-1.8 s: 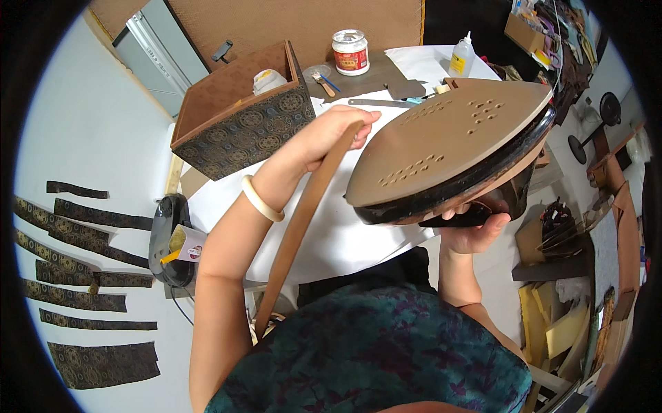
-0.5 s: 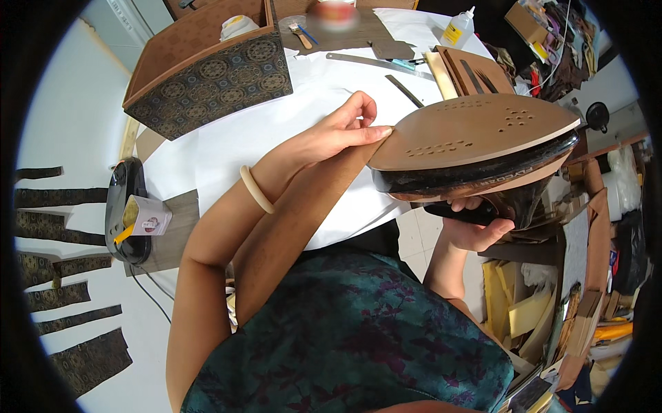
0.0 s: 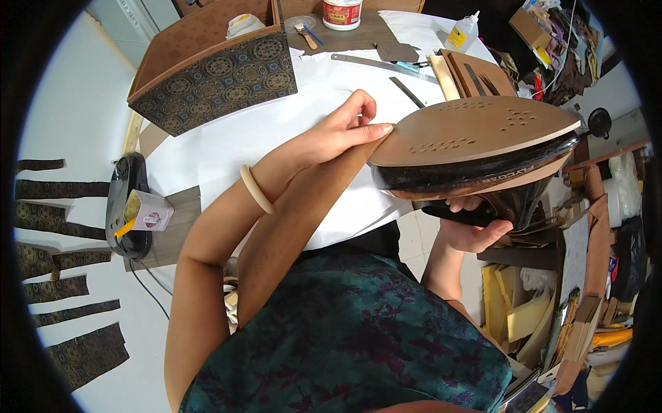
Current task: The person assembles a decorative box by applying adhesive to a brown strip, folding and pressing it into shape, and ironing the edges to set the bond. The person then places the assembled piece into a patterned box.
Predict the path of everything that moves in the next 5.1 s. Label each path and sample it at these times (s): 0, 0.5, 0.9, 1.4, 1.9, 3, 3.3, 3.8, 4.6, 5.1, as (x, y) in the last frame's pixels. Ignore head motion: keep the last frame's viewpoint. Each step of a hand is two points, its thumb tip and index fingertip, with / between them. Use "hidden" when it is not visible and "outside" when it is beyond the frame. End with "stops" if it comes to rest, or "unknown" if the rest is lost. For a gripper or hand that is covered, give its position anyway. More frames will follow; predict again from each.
black and copper cordless iron: (476, 154) (476, 150) (471, 151) (420, 130) (383, 133) (311, 148) (317, 167) (344, 165) (394, 180) (432, 206)
brown fabric-covered panel: (300, 217) (297, 214) (294, 208) (284, 191) (226, 192) stops
long yellow sponge strip: (443, 77) (443, 77) (443, 77) (443, 77) (443, 77) (443, 77) (443, 77) (443, 77) (499, 118) (539, 224)
left hand: (382, 127)/(373, 120) (376, 121)/(369, 110) (372, 111)/(363, 101) (341, 76)/(338, 68) (215, 257)/(205, 229) (222, 178)/(209, 164) (283, 169)/(271, 141) (351, 166)/(353, 140) (395, 147)/(404, 132) (440, 149)/(452, 161)
right hand: (512, 233)/(475, 196) (512, 237)/(479, 189) (506, 235)/(475, 185) (486, 204)/(433, 176) (460, 183)/(419, 152) (316, 154)/(296, 150) (297, 175)/(280, 175) (395, 122)/(396, 121) (498, 113)/(502, 98) (519, 217)/(534, 185)

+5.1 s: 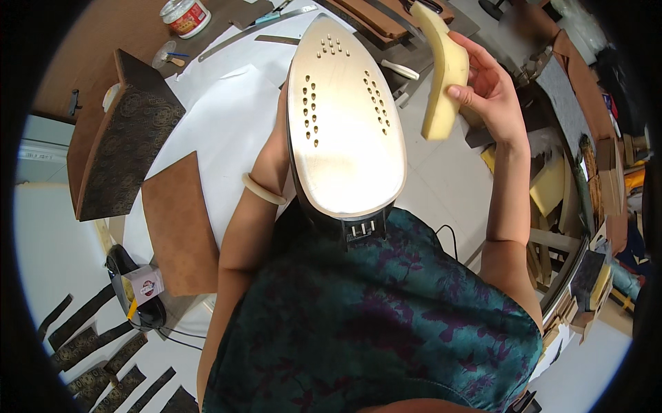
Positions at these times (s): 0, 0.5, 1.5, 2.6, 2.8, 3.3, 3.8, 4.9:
black and copper cordless iron: (344, 129) (364, 139) (373, 140) (359, 138) (361, 139) (330, 130) (230, 144) (101, 299)
long yellow sponge strip: (445, 72) (398, 144) (392, 176) (398, 156) (367, 194) (304, 12) (268, 59) (268, 59)
left hand: (309, 72)/(340, 72) (355, 96)/(349, 60) (359, 98)/(373, 81) (348, 103)/(351, 69) (353, 111)/(355, 76) (301, 92)/(290, 56) (198, 125)/(182, 94) (242, 322)/(255, 317)
right hand: (446, 84)/(446, 39) (420, 147)/(411, 124) (402, 186)/(384, 186) (411, 142)/(403, 126) (380, 200)/(363, 195) (304, 16)/(306, 2) (261, 100)/(257, 103) (87, 280)/(81, 285)

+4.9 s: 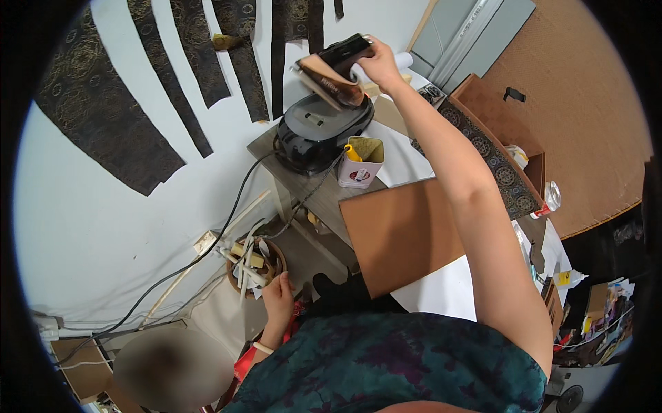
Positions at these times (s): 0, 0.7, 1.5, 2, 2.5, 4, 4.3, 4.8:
black and copper cordless iron: (333, 74) (337, 93) stops
brown fabric-covered panel: (403, 233) (403, 233) (463, 257) (501, 273) (560, 140) (498, 130) (500, 124) (573, 156)
left hand: (286, 272)/(292, 285) (323, 260)/(321, 257) (406, 248)/(408, 235) (484, 220)/(483, 203) (505, 57)/(511, 55) (464, 96)/(461, 87) (473, 76)/(467, 73) (538, 64)/(525, 57)
right hand: (356, 59)/(353, 47) (437, 150)/(437, 141) (502, 276)/(496, 266) (518, 307)/(514, 298) (578, 193)/(584, 178) (521, 155)/(521, 150) (530, 150)/(531, 148) (597, 205)/(590, 194)

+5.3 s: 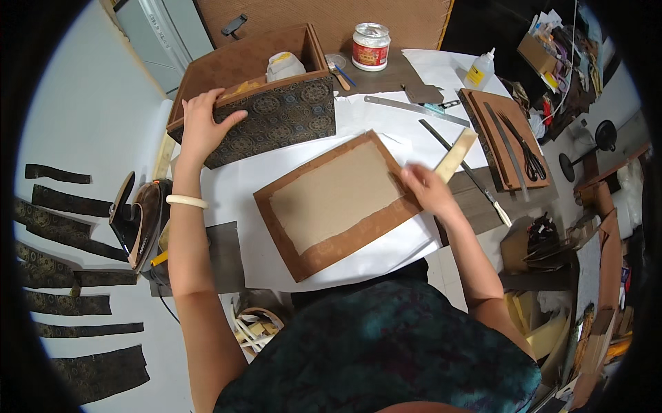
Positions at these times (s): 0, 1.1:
brown fabric-covered panel: (339, 204) (293, 159)
left hand: (242, 112)/(223, 91) (192, 109)/(204, 98)
right hand: (402, 165)/(405, 163) (398, 114)/(395, 106)

